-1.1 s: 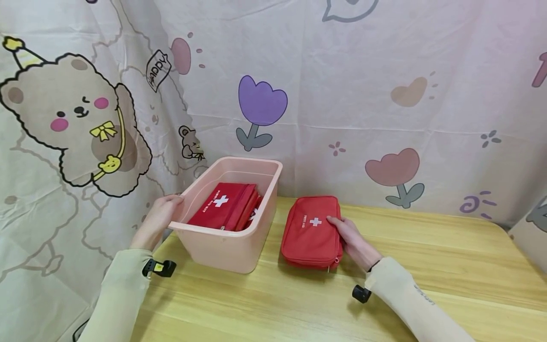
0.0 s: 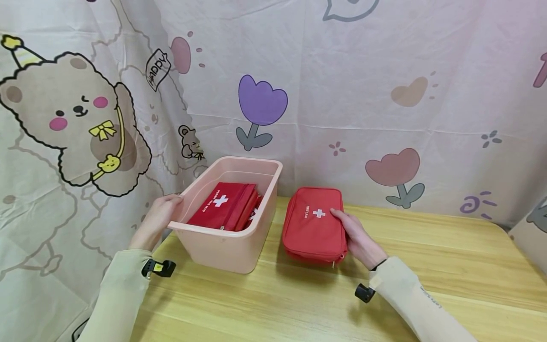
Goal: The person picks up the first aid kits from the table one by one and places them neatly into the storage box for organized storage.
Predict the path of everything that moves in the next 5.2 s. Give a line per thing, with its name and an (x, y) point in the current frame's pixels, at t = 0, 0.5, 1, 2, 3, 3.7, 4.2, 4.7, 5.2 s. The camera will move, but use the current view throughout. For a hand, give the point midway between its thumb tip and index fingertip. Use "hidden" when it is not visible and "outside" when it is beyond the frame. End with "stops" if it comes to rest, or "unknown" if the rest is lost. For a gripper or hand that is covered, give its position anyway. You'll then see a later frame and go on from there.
red zippered first aid kit with white cross: (315, 224) (315, 215) (316, 210) (314, 195) (302, 188) (289, 186) (280, 185) (266, 182) (254, 180)
right hand: (326, 211) (327, 203) (329, 197) (328, 182) (317, 175) (304, 173) (294, 170) (281, 167) (269, 165)

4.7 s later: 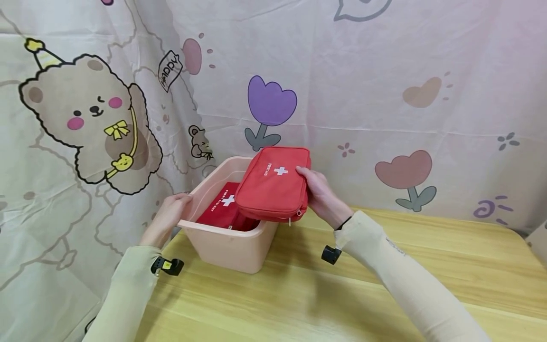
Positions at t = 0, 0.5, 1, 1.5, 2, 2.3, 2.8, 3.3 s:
red zippered first aid kit with white cross: (274, 182) (262, 180) (257, 178) (249, 177) (242, 178) (236, 180) (229, 185) (226, 191)
right hand: (290, 167) (277, 165) (272, 163) (264, 160) (257, 160) (251, 161) (244, 165) (240, 172)

